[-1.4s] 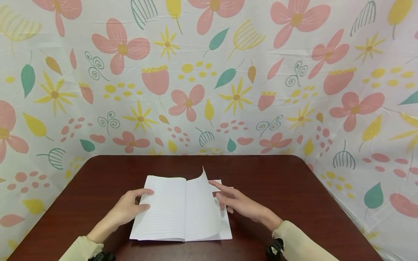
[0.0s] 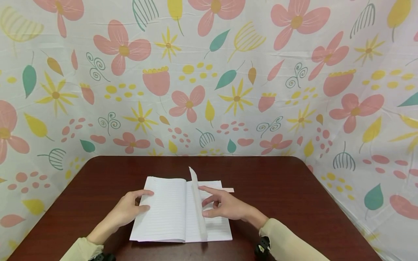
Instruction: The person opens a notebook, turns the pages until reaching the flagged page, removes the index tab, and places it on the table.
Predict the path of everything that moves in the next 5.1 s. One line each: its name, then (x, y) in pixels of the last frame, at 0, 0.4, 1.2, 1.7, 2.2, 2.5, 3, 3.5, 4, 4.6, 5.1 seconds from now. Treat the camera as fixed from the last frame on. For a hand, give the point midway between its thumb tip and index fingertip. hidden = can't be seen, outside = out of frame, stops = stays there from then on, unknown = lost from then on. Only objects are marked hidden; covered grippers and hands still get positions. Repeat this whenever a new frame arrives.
right hand: (207, 200) (202, 200) (189, 209) (185, 211) (183, 212) (190, 209) (217, 209) (229, 212) (229, 213) (229, 214) (228, 209)

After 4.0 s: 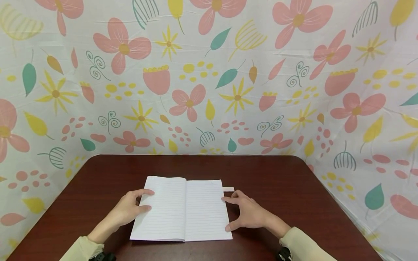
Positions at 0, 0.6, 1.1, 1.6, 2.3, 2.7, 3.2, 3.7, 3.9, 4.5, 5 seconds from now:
right hand: (229, 213) (229, 213) (229, 208) (226, 200) (224, 193) (217, 193) (208, 202) (200, 197) (199, 197) (192, 202) (188, 206)

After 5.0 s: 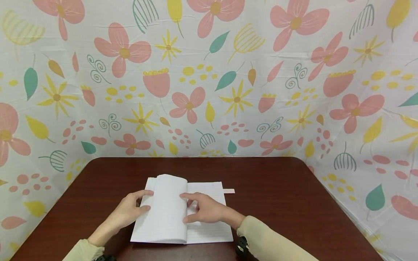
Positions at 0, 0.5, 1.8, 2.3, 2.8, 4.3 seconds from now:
right hand: (188, 208) (185, 210) (218, 209) (229, 213) stops

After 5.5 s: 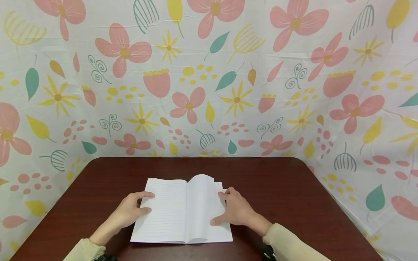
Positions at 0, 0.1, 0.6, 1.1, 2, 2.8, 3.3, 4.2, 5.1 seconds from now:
right hand: (221, 207) (219, 207) (216, 208) (220, 214) (198, 205) (188, 208) (186, 211) (184, 217) (183, 219)

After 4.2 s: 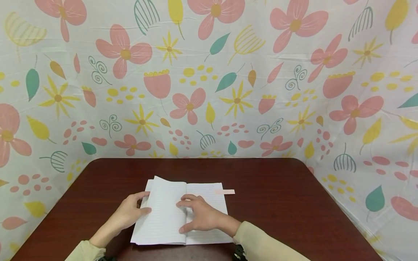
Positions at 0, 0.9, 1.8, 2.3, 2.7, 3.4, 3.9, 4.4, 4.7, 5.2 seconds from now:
left hand: (157, 201) (156, 202) (157, 201) (162, 206) (176, 201) (202, 212) stops
right hand: (185, 218) (183, 220) (186, 217) (203, 208) (224, 196) (232, 191) stops

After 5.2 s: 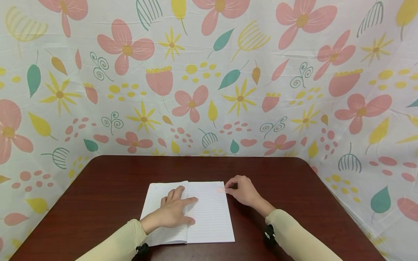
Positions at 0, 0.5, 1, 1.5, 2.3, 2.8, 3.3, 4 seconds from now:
pale pink index tab: (226, 191) (226, 191) (234, 191) (251, 194) stops
right hand: (232, 189) (233, 191) (243, 190) (259, 192) (262, 196) (259, 194) (255, 196) (255, 195)

